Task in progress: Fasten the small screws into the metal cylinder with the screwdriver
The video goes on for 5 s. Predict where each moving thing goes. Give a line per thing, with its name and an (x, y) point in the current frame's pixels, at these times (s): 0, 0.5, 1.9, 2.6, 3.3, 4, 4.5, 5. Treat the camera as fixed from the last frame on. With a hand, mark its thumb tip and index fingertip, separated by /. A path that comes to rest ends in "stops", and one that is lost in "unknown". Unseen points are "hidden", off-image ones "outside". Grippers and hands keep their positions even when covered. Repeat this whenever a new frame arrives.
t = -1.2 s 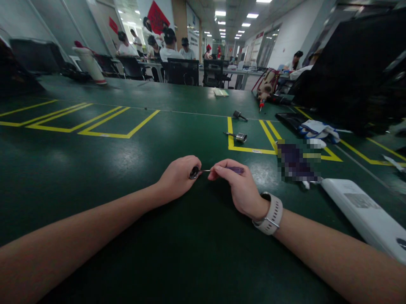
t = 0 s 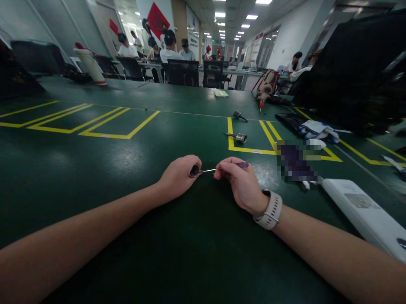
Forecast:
purple-handled screwdriver: (228, 167) (229, 168) (227, 169) (227, 168) (228, 165) (234, 167) (231, 161) (218, 168)
metal cylinder with shaft: (194, 171) (194, 171) (194, 171) (196, 173) (196, 173) (195, 171) (196, 173) (201, 176)
left hand: (200, 172)/(198, 173) (200, 171)/(198, 173) (201, 172)/(199, 174) (199, 172)/(199, 174) (203, 174)/(200, 174) (201, 173)/(198, 173) (202, 177)/(201, 173) (199, 167)/(204, 159)
right hand: (221, 163)/(219, 168) (217, 166)/(216, 171) (216, 166)/(215, 171) (217, 165)/(215, 170) (221, 163)/(219, 167) (227, 162)/(227, 167) (222, 157)/(220, 156) (206, 169)/(205, 165)

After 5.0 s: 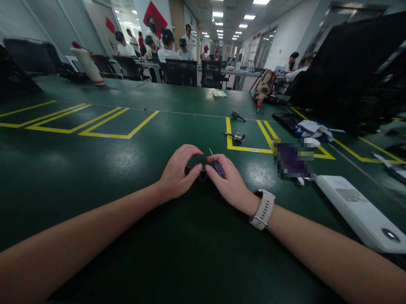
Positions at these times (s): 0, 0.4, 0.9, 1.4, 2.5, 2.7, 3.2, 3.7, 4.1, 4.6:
purple-handled screwdriver: (217, 165) (198, 175) (192, 180) (198, 172) (232, 141) (240, 138) (223, 133) (232, 169) (210, 240) (159, 213)
metal cylinder with shaft: (238, 137) (238, 137) (242, 136) (221, 122) (170, 172) (164, 165) (154, 164) (153, 165) (158, 169) (149, 164)
small dark screws: hidden hidden hidden (245, 140) hidden hidden hidden (224, 161) hidden hidden
left hand: (199, 165)/(204, 158) (221, 126)/(220, 129) (240, 143)/(247, 136) (219, 134)/(226, 115) (169, 178)/(176, 169) (164, 172)/(170, 162) (157, 172)/(161, 160) (159, 170)/(161, 162) (165, 174)/(165, 165) (157, 167)/(158, 161)
right hand: (206, 166)/(205, 163) (187, 182)/(188, 171) (189, 177)/(182, 174) (198, 170)/(192, 170) (228, 141)/(225, 137) (237, 139)/(240, 134) (220, 137)/(221, 135) (227, 171)/(225, 167) (203, 264)/(195, 247) (158, 230)/(146, 219)

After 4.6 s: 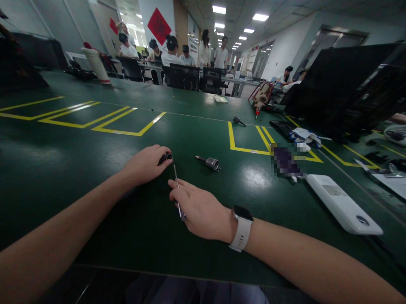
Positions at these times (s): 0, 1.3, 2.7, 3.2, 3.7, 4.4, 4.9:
purple-handled screwdriver: (179, 196) (240, 139) (252, 169) (252, 177) (249, 187) (248, 202) (247, 208)
metal cylinder with shaft: (211, 163) (238, 138) (249, 142) stops
metal cylinder with shaft: (166, 157) (167, 157) (203, 139) (207, 158) (209, 161) (216, 171) (215, 173)
left hand: (172, 160)/(171, 155) (172, 162)/(171, 157) (205, 141)/(206, 136) (207, 160)/(211, 151) (210, 164)/(213, 152) (222, 177)/(221, 163) (222, 176)/(221, 165)
right hand: (178, 209)/(169, 200) (237, 137)/(238, 136) (245, 170)/(234, 164) (243, 166)/(242, 183) (236, 181)/(236, 192) (234, 199)/(231, 196) (232, 204)/(229, 201)

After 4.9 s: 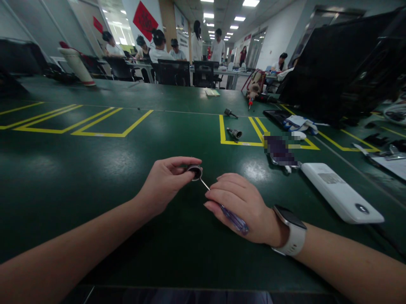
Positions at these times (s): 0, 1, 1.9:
purple-handled screwdriver: (226, 210) (236, 175) (229, 202)
right hand: (208, 206)/(206, 203) (221, 169)/(224, 182) (211, 201)/(210, 198)

